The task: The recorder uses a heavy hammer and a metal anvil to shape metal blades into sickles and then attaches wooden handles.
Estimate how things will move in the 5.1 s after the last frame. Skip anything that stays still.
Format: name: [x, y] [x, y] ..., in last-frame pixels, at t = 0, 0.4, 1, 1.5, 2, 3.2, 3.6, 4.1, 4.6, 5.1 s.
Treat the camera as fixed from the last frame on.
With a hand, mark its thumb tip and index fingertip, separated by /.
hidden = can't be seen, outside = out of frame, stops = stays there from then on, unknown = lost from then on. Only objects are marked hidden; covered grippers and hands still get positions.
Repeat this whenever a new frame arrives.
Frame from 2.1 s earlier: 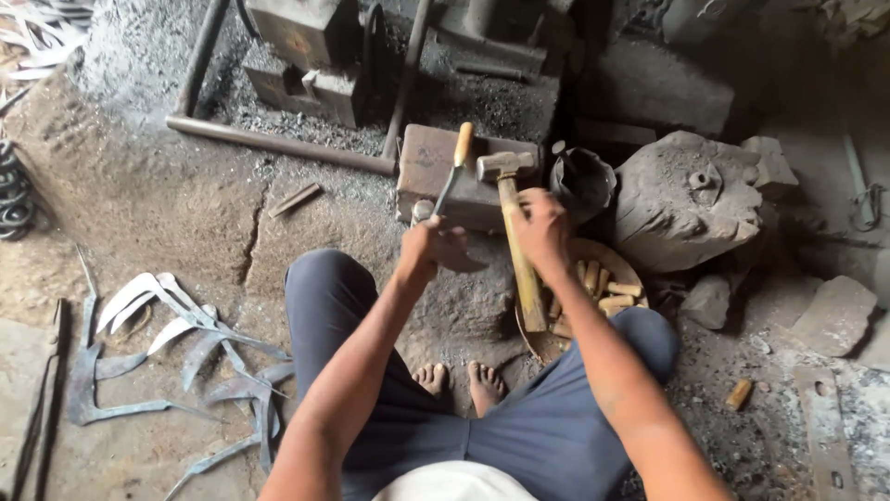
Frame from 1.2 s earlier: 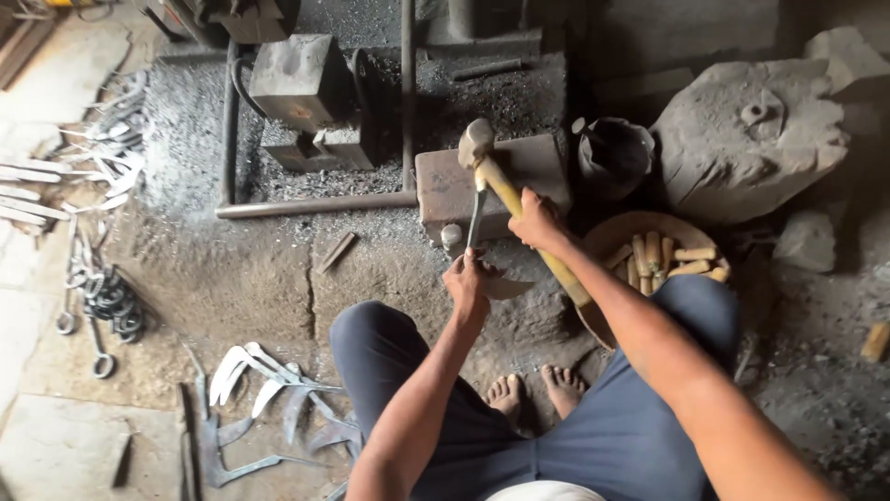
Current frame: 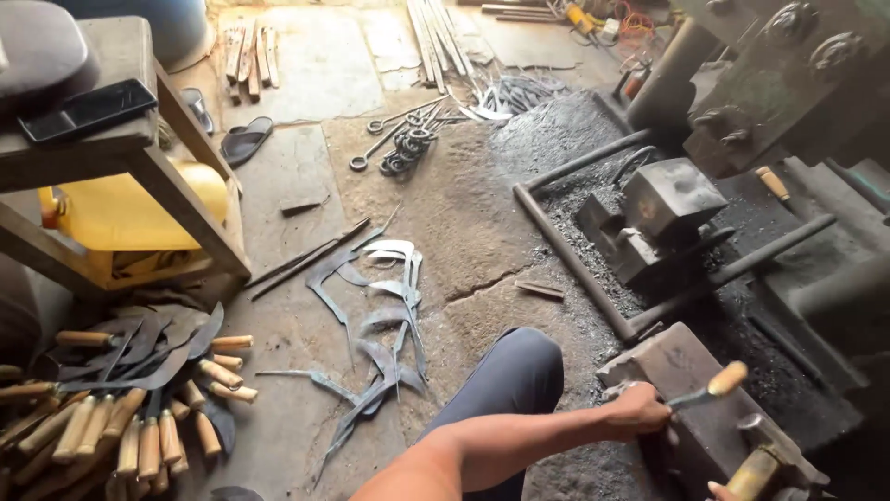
heavy hammer with yellowish wooden handle: hidden [775, 472] outside outside outside outside outside outside outside outside
sickle with wooden handle: [681, 402] [707, 403] [689, 443] [678, 469] [701, 497] outside outside outside outside outside
left hand: [668, 418]/[664, 427] [721, 442]/[731, 442] outside [684, 479]/[681, 483] outside outside outside outside outside outside

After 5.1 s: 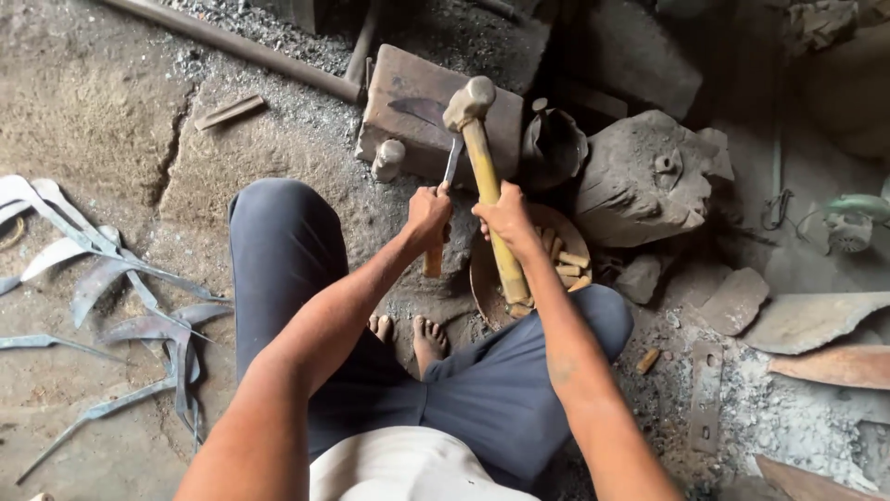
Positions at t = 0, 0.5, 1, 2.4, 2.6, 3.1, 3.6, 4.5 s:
heavy hammer with yellowish wooden handle: [484, 174] [730, 146] [509, 161] [561, 131] [505, 159] [505, 166] [514, 164] [506, 172]
sickle with wooden handle: [451, 167] [449, 167] [450, 172] [436, 159] [430, 158] [423, 158] [421, 155] [477, 119]
left hand: [447, 183]/[448, 207] [446, 199]/[440, 198] [459, 188]/[453, 209] [440, 177]/[444, 207] [433, 175]/[439, 204] [427, 173]/[433, 203] [424, 169]/[430, 199] [457, 157]/[458, 146]
right hand: [476, 207]/[486, 202] [622, 166]/[637, 162] [488, 192]/[499, 195] [526, 156]/[540, 166] [493, 188]/[506, 185] [488, 196]/[499, 192] [493, 192]/[504, 189] [449, 193]/[450, 183]

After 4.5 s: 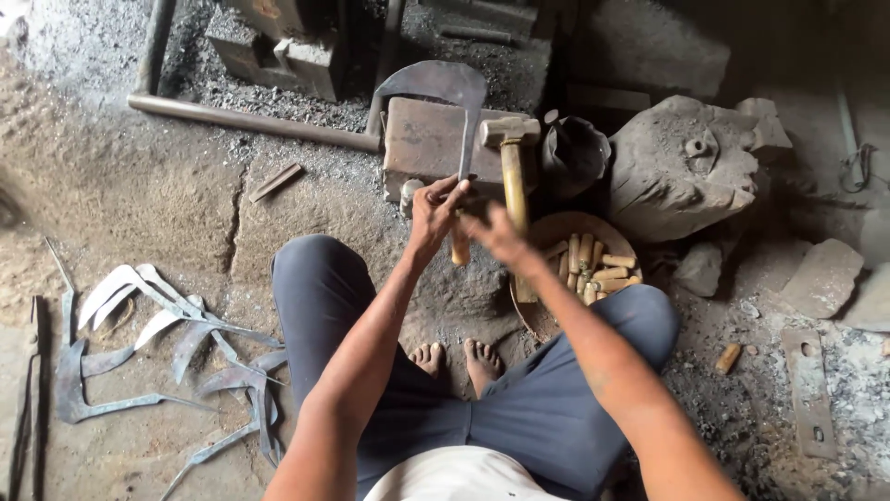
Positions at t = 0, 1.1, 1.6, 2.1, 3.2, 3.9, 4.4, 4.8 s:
heavy hammer with yellowish wooden handle: [513, 188] [522, 181] [527, 152] [524, 162] [452, 155] [456, 158] [463, 160] [447, 150]
sickle with wooden handle: [466, 146] [469, 183] [476, 186] [468, 183] [189, 289] outside stops
curved sickle blade with bare tang: [259, 392] [259, 392] [259, 392] [259, 392] [259, 392] [259, 392] [259, 392] [245, 379]
left hand: [462, 184]/[464, 174] [462, 193]/[462, 214] [473, 202]/[470, 218] [467, 197]/[469, 217] [219, 252]/[237, 254] [186, 487]/[198, 482] [276, 398]/[254, 402] [263, 413]/[245, 414]
right hand: [461, 219]/[463, 209] [512, 170]/[505, 180] [515, 171]/[534, 166] [506, 172]/[521, 172] [436, 169]/[450, 161] [443, 168]/[462, 156] [446, 172]/[466, 157] [434, 173]/[461, 161]

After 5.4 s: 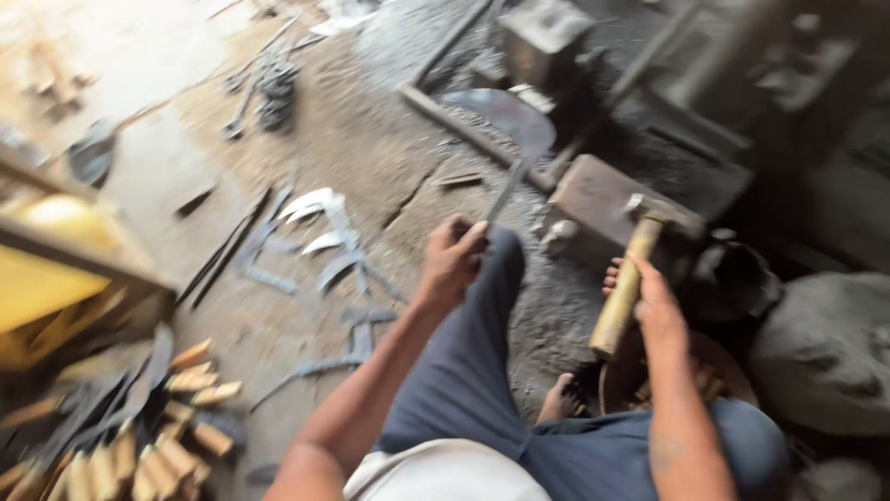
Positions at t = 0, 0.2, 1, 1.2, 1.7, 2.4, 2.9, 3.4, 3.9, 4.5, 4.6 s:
heavy hammer with yellowish wooden handle: [633, 267] [641, 270] [765, 229] [640, 262] [678, 235] [657, 248] [655, 252] [644, 255] [682, 283] [663, 301] [665, 301]
curved sickle blade with bare tang: [521, 164] [602, 215] [620, 253] [616, 257] [641, 276] [631, 287] [635, 278] [630, 275] [623, 248] [563, 206] [567, 208]
left hand: [482, 226]/[480, 235] [580, 240]/[578, 246] [598, 271]/[595, 291] [599, 270]/[593, 290] [620, 286]/[609, 310] [615, 288]/[605, 308] [619, 281]/[609, 303] [618, 279]/[608, 301] [602, 257]/[603, 277] [544, 150]/[545, 159] [557, 155]/[553, 160]
right hand: [632, 252]/[618, 259] [648, 253]/[626, 258] [706, 235]/[718, 238] [627, 270]/[637, 271] [657, 256]/[668, 257] [637, 264]/[648, 265] [642, 262]/[655, 266] [641, 267]/[649, 269] [668, 299]/[682, 301] [650, 310]/[666, 314] [647, 306]/[666, 314]

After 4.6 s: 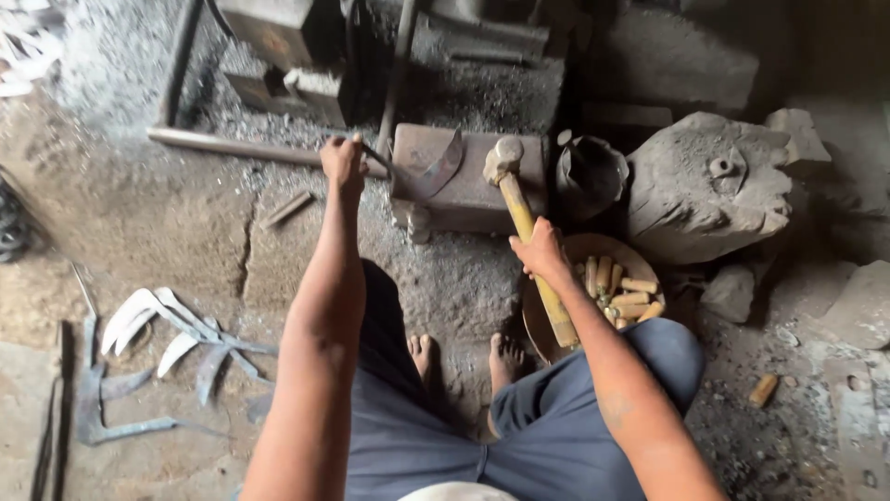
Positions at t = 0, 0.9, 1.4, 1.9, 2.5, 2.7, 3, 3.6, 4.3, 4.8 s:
heavy hammer with yellowish wooden handle: [523, 223] [497, 178] [493, 147] [503, 144] [532, 223] [534, 227] [539, 233] [535, 231] [538, 220] [544, 238]
curved sickle blade with bare tang: [396, 178] [421, 197] [419, 195] [415, 193] [429, 179] [432, 186] [431, 202] [463, 197] [475, 210] [451, 235]
left hand: [354, 132]/[355, 138] [386, 148]/[388, 148] [388, 146]/[391, 150] [378, 142]/[382, 143] [423, 147]/[403, 134] [414, 145]/[393, 137] [395, 180]/[389, 199] [462, 217]/[463, 227] [473, 224]/[457, 232] [442, 245]/[445, 232]
right hand: [511, 236]/[530, 233] [496, 178]/[502, 209] [503, 161]/[508, 183] [519, 160]/[518, 184] [534, 213]/[548, 237] [538, 213]/[550, 241] [534, 214]/[547, 242] [541, 205]/[538, 237] [533, 199]/[541, 226] [535, 212]/[543, 229]

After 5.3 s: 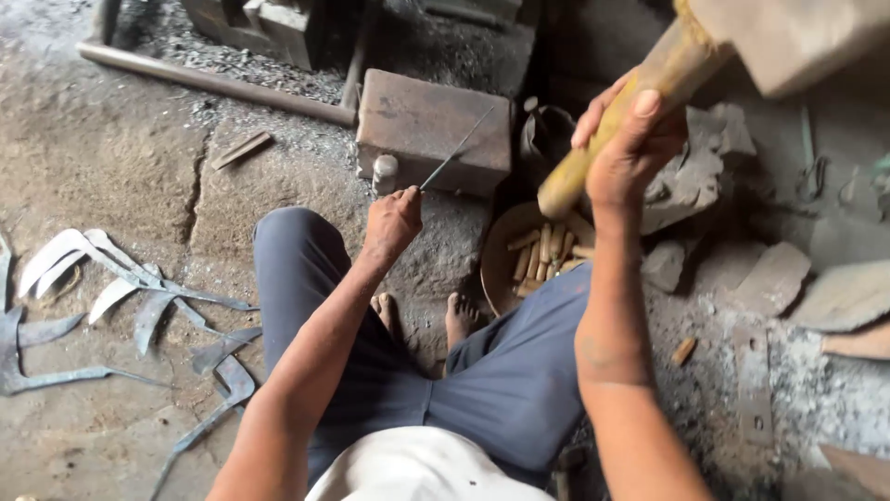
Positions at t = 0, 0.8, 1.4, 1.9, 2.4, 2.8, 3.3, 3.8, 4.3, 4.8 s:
heavy hammer with yellowish wooden handle: [647, 104] [512, 174] [498, 188] [513, 177] [509, 199] [489, 185] stops
curved sickle blade with bare tang: [421, 186] [414, 197] [417, 203] [440, 227] [415, 212] [397, 199] [413, 200] [414, 169] [418, 161] [465, 205]
short wooden handle: hidden hidden hidden hidden hidden hidden hidden hidden [557, 194] [619, 177]
left hand: [420, 199]/[414, 200] [412, 201]/[407, 206] [413, 209]/[408, 216] [438, 260]/[437, 225] [409, 216]/[417, 223] [369, 200]/[385, 209] [391, 193]/[413, 202] [369, 173]/[408, 178] [394, 172]/[410, 176] [451, 206]/[456, 214]
right hand: [520, 134]/[513, 159] [500, 163]/[514, 181] [482, 172]/[496, 191] [500, 160]/[506, 187] [489, 171]/[489, 196] [523, 182]/[525, 208] [527, 303]/[535, 305] [505, 279]/[512, 280] [568, 195]/[569, 193] [653, 148]/[641, 168]

